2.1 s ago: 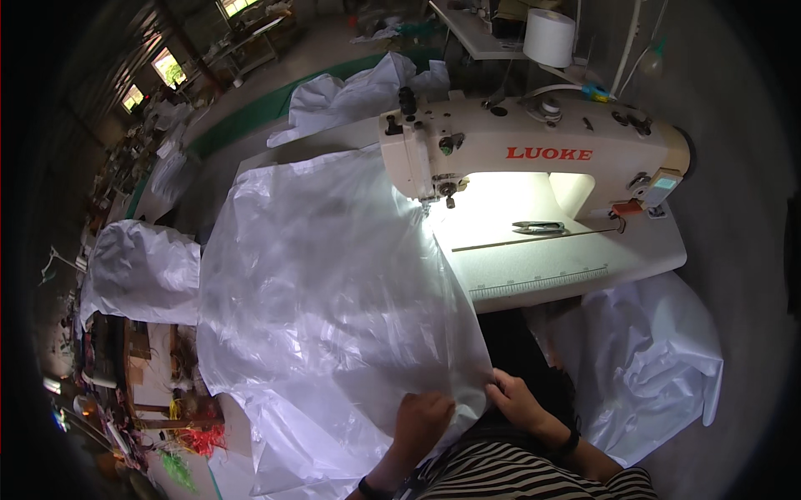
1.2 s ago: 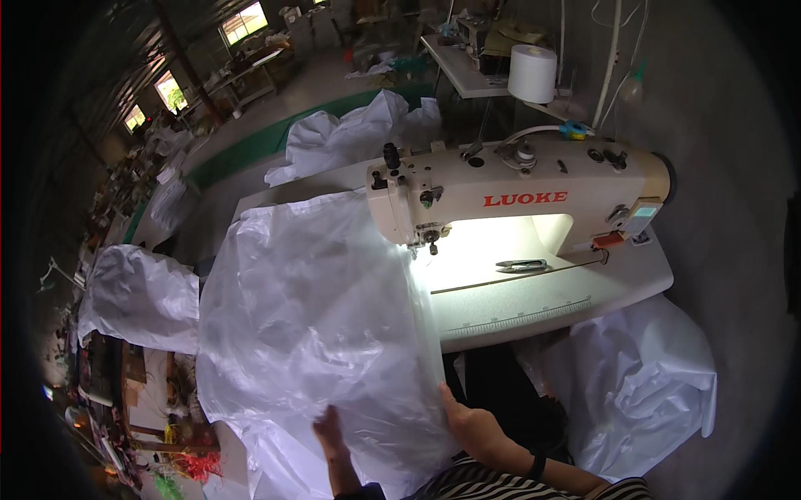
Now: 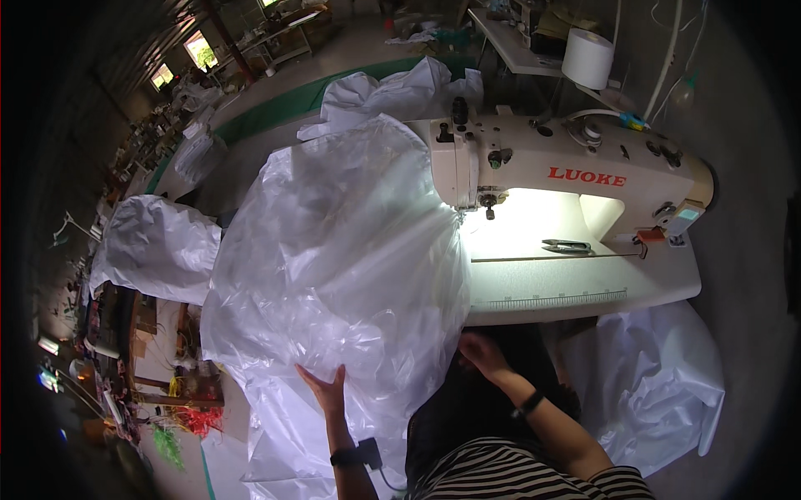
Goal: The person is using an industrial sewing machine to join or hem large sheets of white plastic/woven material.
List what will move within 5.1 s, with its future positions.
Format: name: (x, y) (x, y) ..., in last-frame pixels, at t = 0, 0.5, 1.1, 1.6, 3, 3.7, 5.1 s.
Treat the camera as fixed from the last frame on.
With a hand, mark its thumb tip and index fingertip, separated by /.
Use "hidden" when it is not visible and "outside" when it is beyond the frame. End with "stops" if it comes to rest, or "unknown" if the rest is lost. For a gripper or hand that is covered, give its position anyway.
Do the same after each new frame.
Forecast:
large white woven sheet with clear plastic liner: (338, 287) (344, 290) (356, 314) (360, 306) (347, 270) (354, 275) (332, 270)
left hand: (339, 368)/(296, 363) (306, 391)/(301, 384) (281, 418)/(266, 410) (275, 419)/(261, 412) (274, 325)/(269, 316) (266, 318)/(260, 311) (275, 264)/(268, 260)
right hand: (458, 351)/(452, 343) (446, 406)/(436, 402) (494, 393)/(485, 386) (492, 369)/(496, 338) (480, 323)/(484, 295) (486, 323)/(486, 292) (431, 257)/(439, 224)

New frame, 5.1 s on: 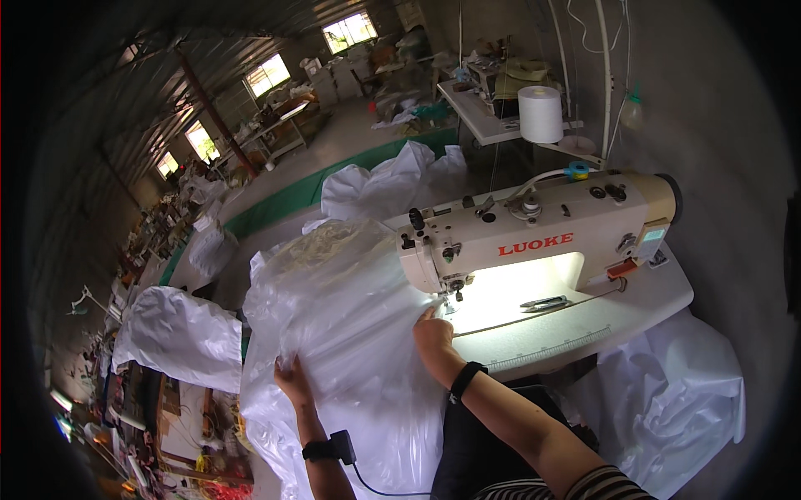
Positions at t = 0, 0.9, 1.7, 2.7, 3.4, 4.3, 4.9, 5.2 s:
large white woven sheet with clear plastic liner: (344, 356) (338, 344) (333, 378) (287, 421) (264, 491) (297, 389) (325, 383) (340, 376)
small metal thread snips: (544, 304) (495, 323) hidden hidden (493, 312) stops
left hand: (294, 354)/(287, 351) (271, 393)/(260, 394) (275, 408)/(273, 406) (438, 446)/(434, 436) outside (270, 463)/(276, 462) (277, 428)/(277, 426) (350, 383)/(336, 365)
right hand: (430, 335)/(432, 306) (493, 326)/(495, 320) (463, 328)/(461, 304) (245, 283)/(249, 283) (338, 473)/(326, 465) (520, 426)/(507, 416) (524, 440)/(513, 433) (468, 423)/(454, 412)

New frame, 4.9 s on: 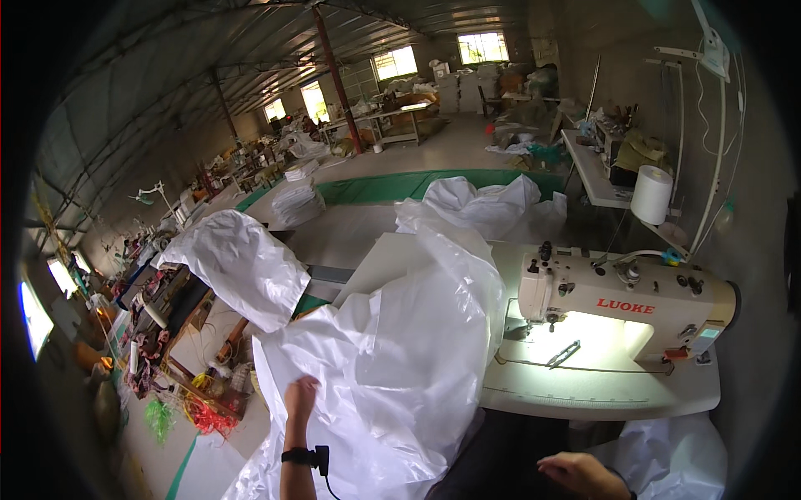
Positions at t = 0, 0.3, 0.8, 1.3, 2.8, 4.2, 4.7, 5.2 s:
large white woven sheet with clear plastic liner: (382, 362) (404, 361) (398, 417) (390, 428) (395, 375) (391, 355) (361, 349) (360, 347)
left hand: (315, 384)/(315, 382) (410, 371)/(405, 350) (384, 435)/(393, 425) (390, 442)/(396, 431) (276, 382)/(271, 376) (325, 405)/(315, 401) (359, 361)/(339, 356) (356, 357)/(333, 345)
right hand: (547, 473)/(541, 463) (511, 440)/(504, 426) (500, 344)/(493, 335) (443, 363)/(447, 350) (710, 106)/(691, 96) (557, 101)/(551, 102) (541, 101)/(537, 103) (543, 103)/(538, 104)

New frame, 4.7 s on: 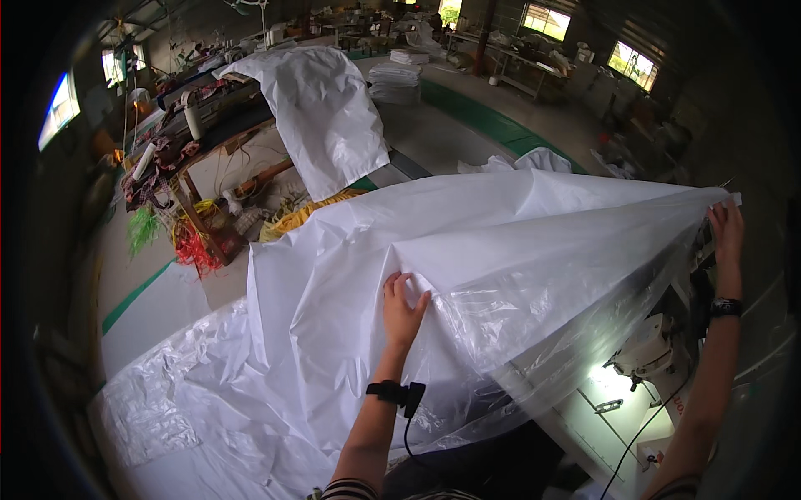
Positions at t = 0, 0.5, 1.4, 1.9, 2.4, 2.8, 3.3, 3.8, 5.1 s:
large white woven sheet with clear plastic liner: (444, 287) (445, 285) (474, 323) (482, 330) (427, 124) (424, 239) (399, 316) (412, 331) (468, 355)
left hand: (427, 295)/(408, 277) (427, 288)/(411, 263) (448, 436)/(450, 427) (449, 461)/(451, 449) (113, 259)/(112, 240) (375, 443)/(393, 435) (457, 488)/(469, 476) (471, 267)/(471, 233) (518, 310)/(529, 295)
right hand: (731, 199)/(723, 194) (730, 202)/(723, 195) (726, 185)/(719, 176) (727, 203)/(722, 203) (738, 91)/(730, 78) (642, 213)/(651, 202) (480, 419)/(486, 421) (483, 454)/(471, 454) outside

